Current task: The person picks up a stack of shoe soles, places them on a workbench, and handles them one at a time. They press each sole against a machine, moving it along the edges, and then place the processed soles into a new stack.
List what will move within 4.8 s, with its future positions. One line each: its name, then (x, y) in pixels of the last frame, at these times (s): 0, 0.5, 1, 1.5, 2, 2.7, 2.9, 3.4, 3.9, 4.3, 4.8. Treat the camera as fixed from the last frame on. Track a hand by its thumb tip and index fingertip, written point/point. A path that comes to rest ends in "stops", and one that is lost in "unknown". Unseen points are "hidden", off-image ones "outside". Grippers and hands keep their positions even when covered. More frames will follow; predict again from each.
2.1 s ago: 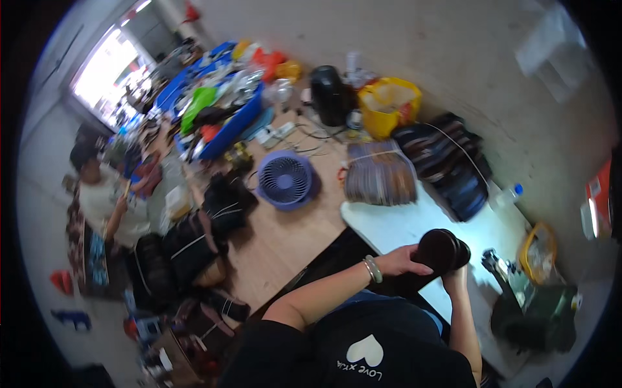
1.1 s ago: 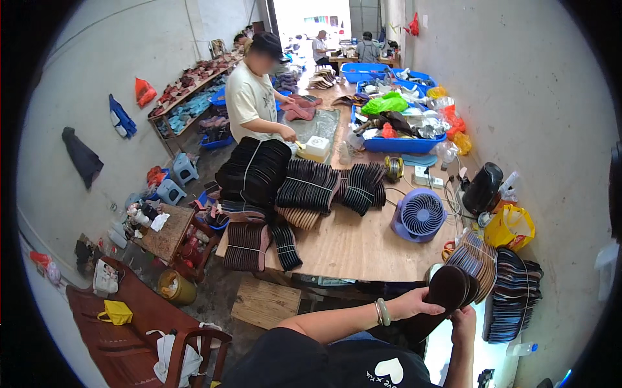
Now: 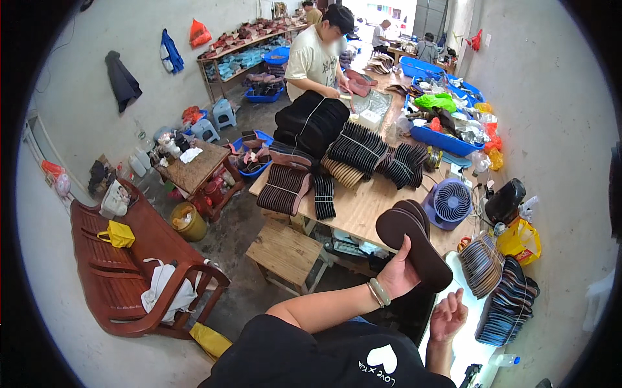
tied bundle of dark brown soles: (413, 242) (391, 212) (316, 234) (236, 191) (315, 154) stops
large stack of pink soles: (488, 274) (488, 274) (488, 274) (488, 274) (488, 274) (488, 274) (479, 274) (471, 272) (455, 273) (448, 272) (440, 282)
tied stack of pink soles: (475, 256) (475, 256) (475, 256) (475, 256) (475, 256) (475, 256) (475, 241) (480, 239) (476, 240) (474, 234) (465, 238)
left hand: (406, 237)/(427, 241) (401, 254)/(399, 247) (307, 238)/(321, 243) (255, 197)/(243, 198) (376, 261)/(387, 235) (398, 255)/(403, 218) (388, 260)/(394, 225) (382, 266)/(381, 247) (378, 269)/(396, 244) (381, 279)/(396, 271) (383, 290)/(395, 288)
right hand: (460, 305)/(462, 288) (402, 313)/(428, 271) (389, 298)/(394, 279) (362, 314)/(369, 306) (376, 324)/(386, 322) (419, 313)/(411, 309) (422, 312)/(411, 307) (411, 319)/(401, 297) (405, 306)/(400, 294) (415, 308)/(405, 295) (420, 316)/(407, 298)

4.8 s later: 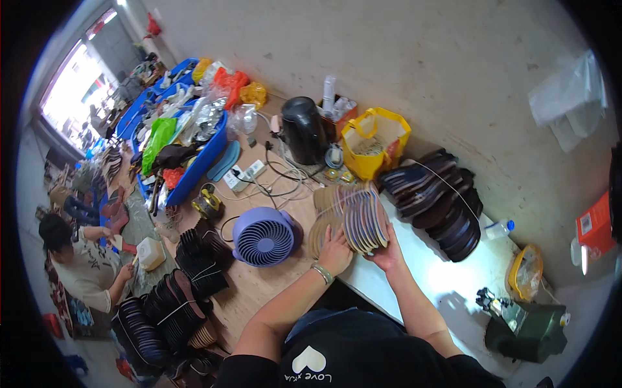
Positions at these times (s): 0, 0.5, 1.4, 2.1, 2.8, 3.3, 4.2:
large stack of pink soles: (365, 219) (394, 220) (379, 248) (408, 281) (409, 290) (432, 304) (432, 304)
tied stack of pink soles: (328, 217) (347, 230) (331, 223) (319, 207) stops
pink sole with beige edge: hidden hidden hidden (401, 274) (387, 270) (389, 273) (388, 291)
left hand: (351, 250)/(355, 237) (385, 242)/(386, 232) (368, 240)/(353, 221) (398, 273)/(388, 247) (382, 275)/(389, 268) (386, 287)/(388, 288) (403, 276)/(412, 269)
right hand: (393, 223)/(369, 226) (427, 223)/(409, 220) (398, 262)/(388, 254) (393, 305)/(410, 289) (369, 296)/(404, 273) (374, 294)/(381, 282) (407, 270)/(421, 262)

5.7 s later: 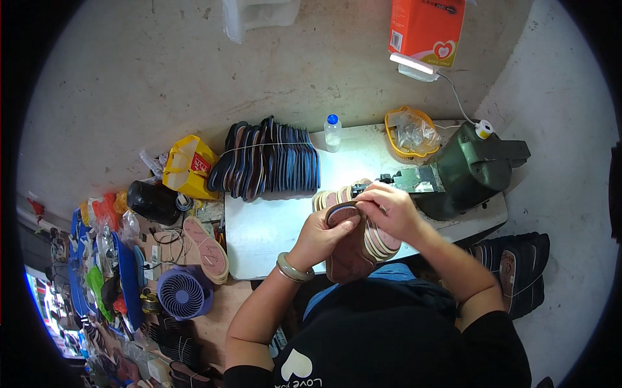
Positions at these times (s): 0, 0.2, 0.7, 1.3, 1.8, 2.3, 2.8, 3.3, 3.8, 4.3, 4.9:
pink sole with beige edge: (347, 242) (345, 244) (340, 245) (344, 222) (342, 229) (334, 217) (337, 232) (353, 224) (342, 224) (319, 223) (334, 238)
left hand: (356, 223)/(358, 212) (354, 221)/(356, 211) (349, 215)/(352, 205) (324, 209)/(340, 204) (343, 226)/(350, 221) (331, 217)/(338, 213) (338, 233)/(344, 227) (351, 216)/(348, 209) (357, 221)/(347, 184) (343, 220)/(342, 213) (341, 215)/(335, 205)
right hand: (361, 206)/(361, 201) (361, 209)/(361, 204) (357, 200)/(353, 194) (350, 244)/(341, 236) (351, 247)/(357, 221) (379, 246)/(382, 241) (348, 243)/(352, 225) (374, 243)/(379, 230) (360, 253)/(351, 258) (360, 228)/(352, 241) (364, 220)/(356, 236)

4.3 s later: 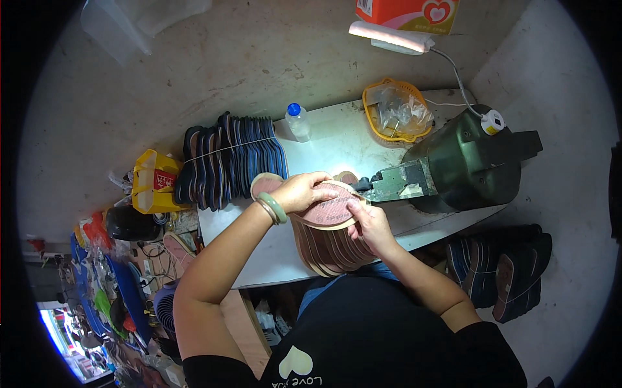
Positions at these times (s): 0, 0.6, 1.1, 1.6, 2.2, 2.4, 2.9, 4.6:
pink sole with beige edge: (309, 201) (327, 218) (348, 217) (343, 195) (307, 185) (317, 199) (331, 230) (250, 250)
left hand: (333, 195)/(332, 187) (331, 190)/(324, 179) (337, 181)/(319, 181) (325, 162)/(289, 158) (340, 187)/(337, 179) (340, 187)/(339, 180) (342, 185)/(336, 173) (293, 203)/(283, 196)
right hand: (351, 202)/(345, 216) (356, 193)/(349, 209) (361, 264)/(341, 254) (369, 227)/(359, 240) (352, 199)/(342, 213) (355, 198)/(351, 211) (360, 208)/(347, 218) (381, 226)/(382, 200)

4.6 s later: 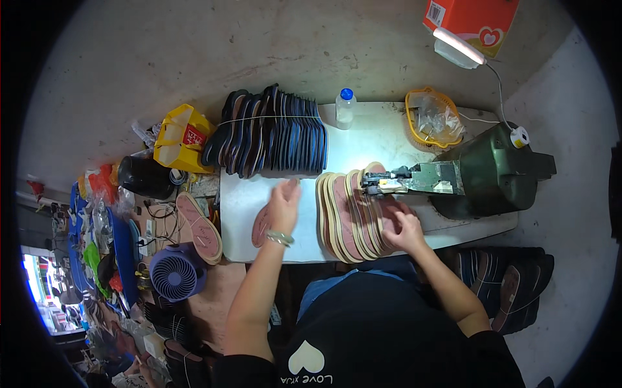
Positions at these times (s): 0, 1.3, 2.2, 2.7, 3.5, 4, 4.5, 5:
pink sole with beige edge: hidden (370, 186) (337, 182) (342, 211) (371, 189) (347, 162) (336, 204) (374, 219)
left hand: (301, 194)/(293, 186) (359, 188)/(360, 182) (351, 190)/(348, 181) (346, 190)/(340, 178) (344, 162)/(319, 163) (360, 189)/(357, 180) (353, 185)/(351, 178) (357, 180)/(345, 171)
right hand: (383, 233)/(388, 208) (387, 228)/(385, 220) (367, 204)/(360, 221) (367, 202)/(358, 219) (366, 241)/(354, 249) (357, 202)/(345, 213) (369, 193)/(359, 209) (368, 244)/(360, 234)

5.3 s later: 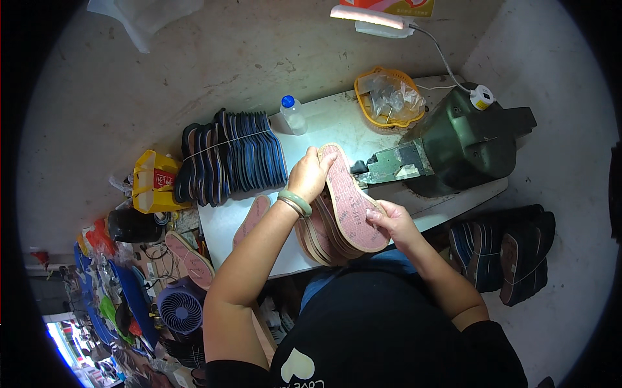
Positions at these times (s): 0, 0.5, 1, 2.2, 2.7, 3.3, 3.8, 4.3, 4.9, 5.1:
pink sole with beige edge: (350, 198) (271, 235) (250, 228) stops
pink sole with beige edge: hidden hidden (339, 214) (333, 207) (349, 192) (321, 190) (320, 211) (343, 222) (347, 194) (336, 183)
left hand: (334, 155)/(318, 157) (288, 193)/(287, 192) (334, 219)/(334, 217) (331, 202)/(341, 195) (338, 178)/(341, 175) (347, 196)/(340, 184) (339, 192)/(330, 184) (339, 182)/(326, 177) (323, 158)/(292, 159) (352, 180)/(338, 140)
right hand: (368, 213)/(362, 211) (355, 227)/(360, 206) (358, 227)/(354, 204) (347, 220)/(345, 195) (380, 221)/(374, 220) (360, 209)/(354, 225) (360, 193)/(357, 212) (351, 240)/(343, 250) (371, 227)/(363, 241) (357, 209)/(349, 222)

